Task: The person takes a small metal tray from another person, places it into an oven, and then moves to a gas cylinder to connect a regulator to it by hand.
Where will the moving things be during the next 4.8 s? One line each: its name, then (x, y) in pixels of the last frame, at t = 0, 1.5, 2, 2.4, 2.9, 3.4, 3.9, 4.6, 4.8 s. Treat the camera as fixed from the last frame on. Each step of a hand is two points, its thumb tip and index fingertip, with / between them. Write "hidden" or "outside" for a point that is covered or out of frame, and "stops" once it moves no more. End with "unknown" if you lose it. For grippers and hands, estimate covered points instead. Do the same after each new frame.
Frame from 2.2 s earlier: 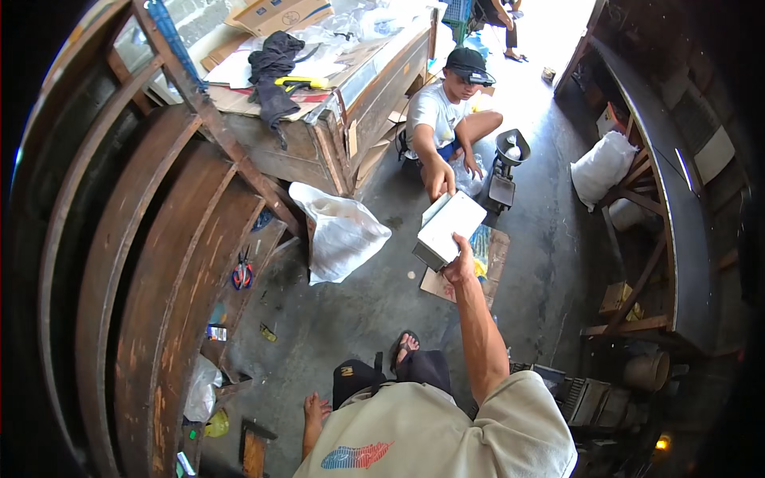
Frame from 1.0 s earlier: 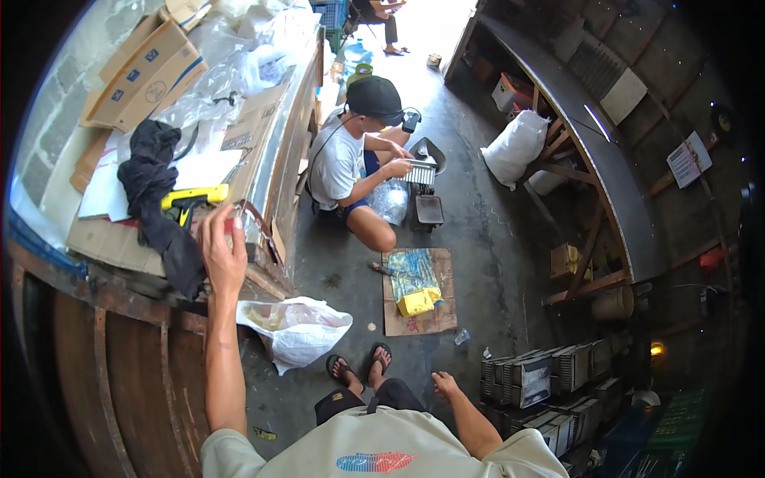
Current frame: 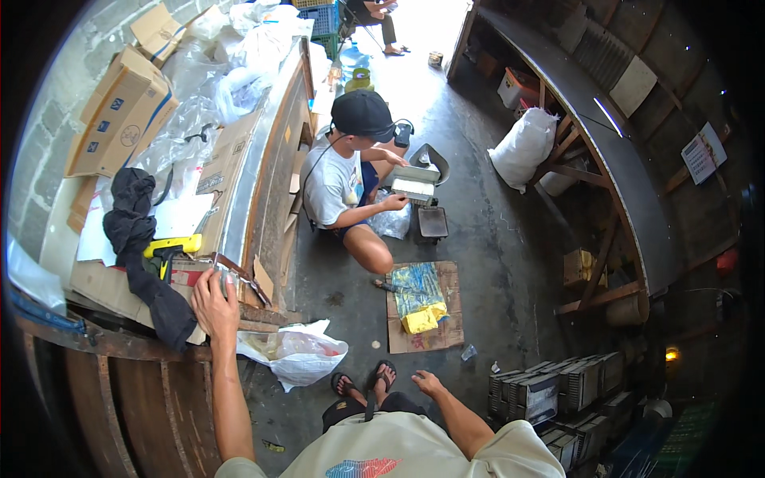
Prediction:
rectangular metal baking tin with lid: (414, 184) (414, 184) (412, 311) (431, 326) (457, 418) outside outside outside outside
left hand: (226, 280)/(217, 273) (225, 278)/(217, 274) (222, 277)/(215, 273) (221, 275)/(214, 272) (259, 281)/(242, 265) outside/(434, 474) outside outside outside
right hand: (412, 377)/(417, 372) (428, 352)/(429, 352) (424, 312)/(439, 305) (439, 334)/(449, 317) (458, 427)/(465, 408) outside outside outside outside

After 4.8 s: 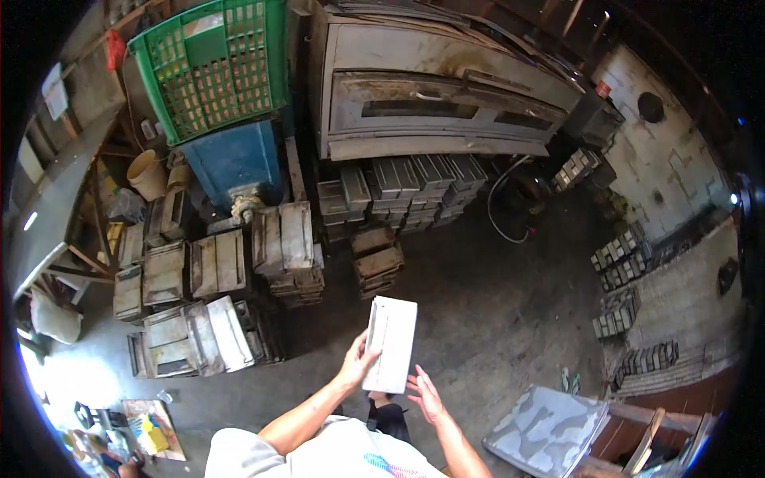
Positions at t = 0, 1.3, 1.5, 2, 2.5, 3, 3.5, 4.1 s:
rectangular metal baking tin with lid: (390, 344) (330, 198) (329, 194) (331, 190) stops
left hand: (379, 351)/(371, 331) (326, 203)/(314, 205) (324, 197)/(312, 205) (328, 191)/(317, 203) (327, 197)/(321, 206) (327, 195)/(322, 203) (318, 208)/(310, 214) (382, 284)/(377, 288)
right hand: (419, 379)/(417, 369) (368, 202)/(372, 198) (368, 201)/(369, 200) (368, 203)/(370, 200) (367, 202)/(369, 200) (368, 202)/(370, 200) (396, 237)/(393, 235) (453, 319)/(452, 319)

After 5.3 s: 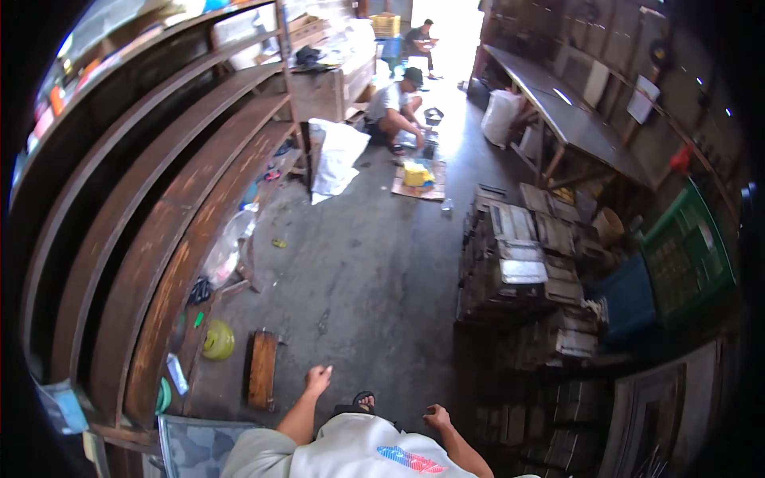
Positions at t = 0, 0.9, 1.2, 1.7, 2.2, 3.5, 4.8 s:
dark green cloth: (314, 63) (314, 63) (314, 63) (314, 63) (314, 63) (305, 83) (339, 45)
left hand: (330, 369)/(327, 378) (311, 352)/(306, 353) (309, 293)/(303, 293) (298, 236)/(295, 239) (305, 115)/(304, 116) (292, 76)/(290, 76) (329, 52)/(327, 52)
right hand: (425, 416)/(428, 409) (418, 331)/(423, 330) (394, 273)/(398, 274) (345, 222)/(349, 223) (361, 181)/(364, 185) (364, 126)/(367, 129) (335, 51)/(336, 50)

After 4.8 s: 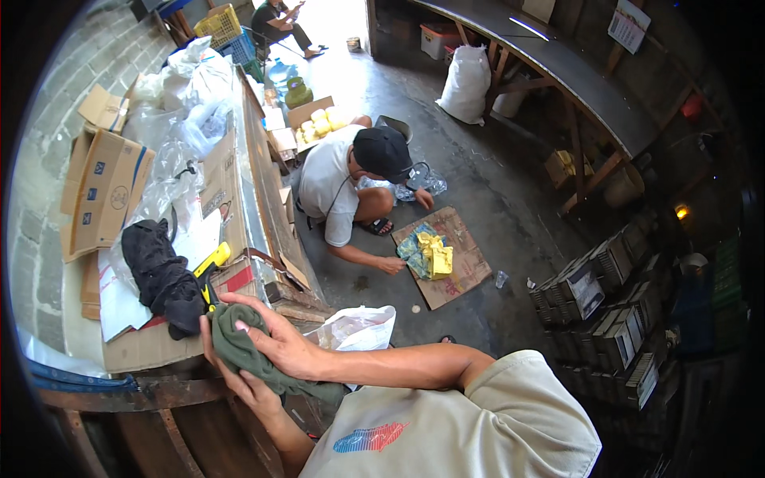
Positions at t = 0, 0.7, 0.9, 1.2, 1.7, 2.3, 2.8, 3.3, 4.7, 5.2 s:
dark green cloth: (247, 348) (226, 304) (239, 297) (229, 324) (223, 320) (227, 308) (173, 304) (187, 289) hidden hidden
left hand: (237, 370)/(209, 330) (202, 298)/(212, 293) (214, 293)/(217, 284) (213, 335)/(207, 299) (210, 326)/(207, 302) (226, 336)/(203, 300) (154, 307)/(141, 299) (243, 286)/(220, 265) outside/(581, 475) (566, 476)/(567, 473)
right hand: (238, 328)/(220, 297) (233, 346)/(241, 271) (242, 333)/(250, 260) (241, 349)/(226, 285) (242, 350)/(228, 295) (234, 330)/(224, 269) (230, 338)/(206, 307) (421, 354)/(420, 338) outside outside

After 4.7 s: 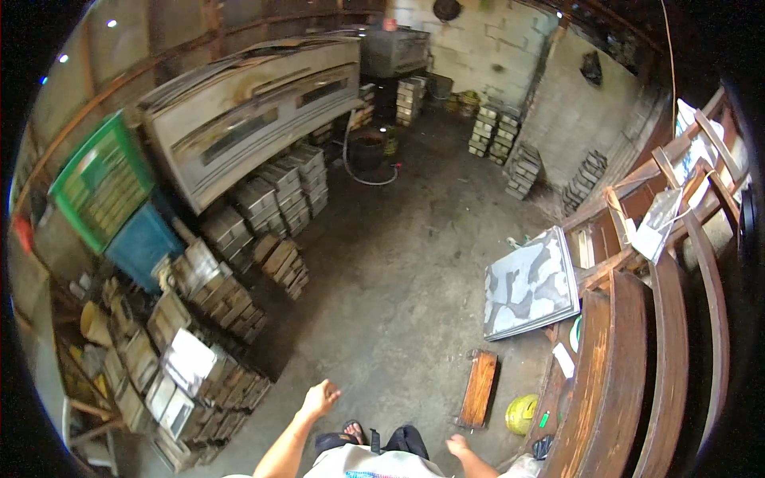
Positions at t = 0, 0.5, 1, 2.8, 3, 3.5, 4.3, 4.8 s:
left hand: (339, 395)/(332, 389) (359, 354)/(355, 354) (376, 275)/(373, 281) (395, 155)/(391, 155) (387, 146)/(388, 150) (398, 142)/(397, 141) (405, 145)/(400, 146) (408, 141)/(403, 143)
right hand: (442, 443)/(447, 443) (450, 369)/(454, 376) (467, 272)/(468, 274) (386, 140)/(383, 138) (382, 142)/(382, 143) (391, 143)/(388, 144) (395, 143)/(392, 144) (397, 144)/(395, 145)

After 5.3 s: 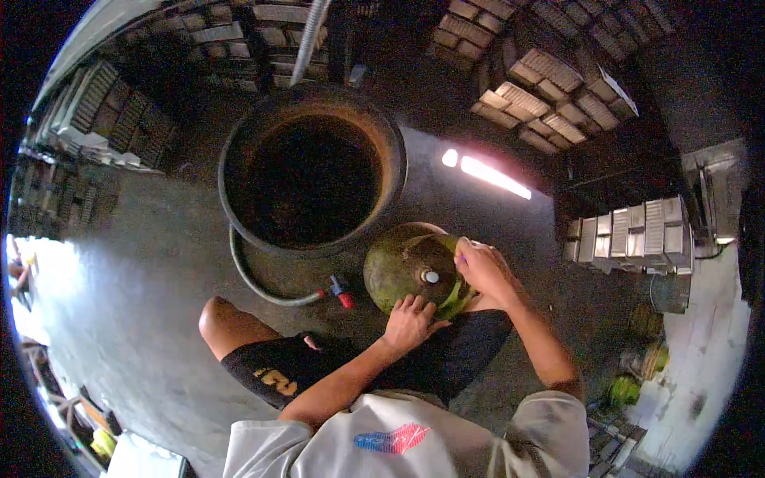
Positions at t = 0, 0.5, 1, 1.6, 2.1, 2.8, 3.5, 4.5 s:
left hand: (445, 324)/(430, 308) (447, 323)/(432, 309) (443, 316)/(432, 301) (421, 277)/(424, 271) (414, 285)/(421, 280) (415, 284)/(420, 275) (422, 271)/(427, 266) (427, 275)/(428, 271)
right hand: (455, 258)/(458, 254) (425, 276)/(439, 278) (433, 278)/(445, 280) (432, 282)/(436, 275) (433, 284)/(433, 275) (440, 283)/(436, 276) (437, 283)/(432, 273) (430, 286)/(434, 277)

